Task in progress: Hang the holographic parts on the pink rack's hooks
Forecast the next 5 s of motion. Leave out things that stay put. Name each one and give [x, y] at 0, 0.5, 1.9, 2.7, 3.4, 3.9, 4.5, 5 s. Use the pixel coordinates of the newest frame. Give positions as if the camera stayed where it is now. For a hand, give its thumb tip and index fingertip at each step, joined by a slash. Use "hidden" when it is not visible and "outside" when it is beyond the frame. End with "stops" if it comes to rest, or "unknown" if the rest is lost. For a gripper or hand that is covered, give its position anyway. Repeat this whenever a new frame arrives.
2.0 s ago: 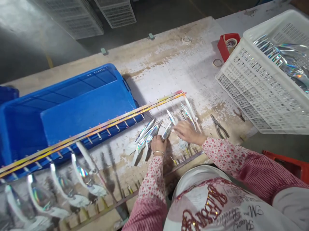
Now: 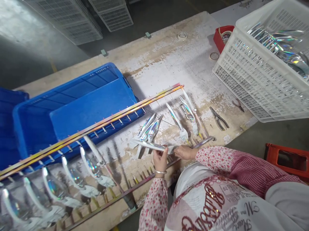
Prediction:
holographic curved part: [154, 147] [159, 127] [163, 131] stops
holographic curved part: [154, 130] [154, 130] [145, 133] [137, 175] [144, 142] [143, 134] [149, 136] [149, 136]
holographic curved part: [145, 133] [145, 133] [145, 133] [145, 133] [145, 133] [145, 133] [141, 135] [141, 141]
left hand: [167, 148]/[163, 147] [167, 135]/[167, 137] [148, 145]/[144, 143] [151, 169]/[149, 166] [154, 148]/[152, 147] [151, 140]/[153, 141] [148, 139]/[146, 137] [143, 148]/[140, 144]
right hand: [176, 155]/[176, 154] [154, 101]/[152, 95] [168, 160]/[167, 159] [163, 162]/[165, 160] [163, 160]/[165, 157] [141, 110]/[139, 104] [143, 113]/[139, 104] [154, 161]/[152, 160]

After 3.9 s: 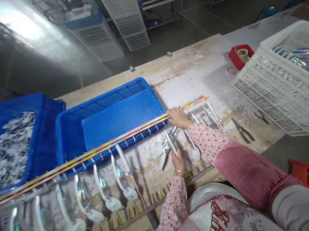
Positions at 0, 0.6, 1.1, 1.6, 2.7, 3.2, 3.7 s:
holographic curved part: [171, 142] [177, 145] stops
holographic curved part: [166, 151] [170, 144] [168, 148] [141, 194] [147, 195] [147, 192] [160, 155]
left hand: [178, 149]/[178, 151] [174, 148]/[171, 146] [167, 158]/[164, 153] [154, 189]/[150, 184] [166, 186]/[161, 185] [166, 183]/[160, 183] [166, 163]/[166, 165]
right hand: [169, 119]/[167, 113] [171, 122]/[167, 114] [182, 172]/[178, 170] [175, 183]/[174, 181] [175, 183]/[176, 181] [175, 183]/[175, 182] [170, 160]/[170, 159]

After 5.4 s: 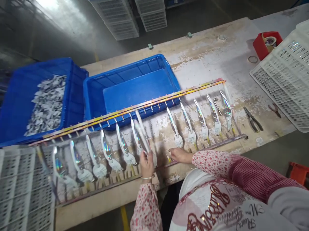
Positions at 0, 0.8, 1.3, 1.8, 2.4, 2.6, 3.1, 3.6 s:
holographic curved part: [144, 141] [143, 176] [143, 174] [156, 135] [157, 128] [168, 128] [157, 128] [160, 132]
left hand: [151, 151]/[150, 152] [156, 164]/[153, 162] [158, 161]/[155, 160] [162, 143]/[162, 145] [161, 134]/[163, 138] [166, 135]/[167, 137] [161, 133]/[162, 137] [164, 139]/[158, 136]

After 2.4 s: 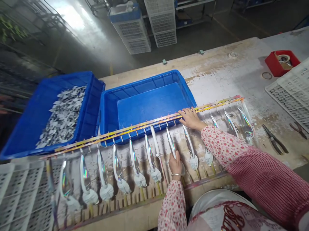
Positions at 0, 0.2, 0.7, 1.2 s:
holographic curved part: [171, 144] [183, 144] [171, 144] [174, 149]
left hand: [176, 151]/[177, 156] [182, 152]/[181, 155] [176, 151]/[177, 154] [180, 157]/[172, 153]
right hand: [180, 119]/[178, 112] [180, 120]/[178, 112] [180, 120]/[178, 112] [183, 125]/[180, 116]

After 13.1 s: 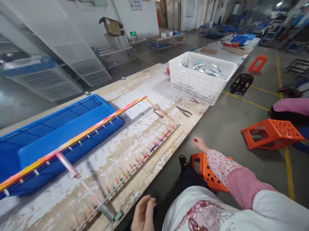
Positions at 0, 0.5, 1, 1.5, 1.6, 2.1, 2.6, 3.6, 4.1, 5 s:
dark long-nose pliers: hidden [182, 111] [185, 115] [177, 122] [173, 124] [166, 119] [172, 126] [163, 126] [159, 129] [165, 132]
right hand: [193, 141]/[192, 142] [185, 115]/[185, 113] [184, 117]/[185, 119] [184, 125]/[179, 126] [182, 124]/[177, 125] [170, 115]/[171, 115] [177, 123]/[180, 122] [170, 124]/[170, 124] [166, 125]/[166, 124] [170, 130]/[173, 129]

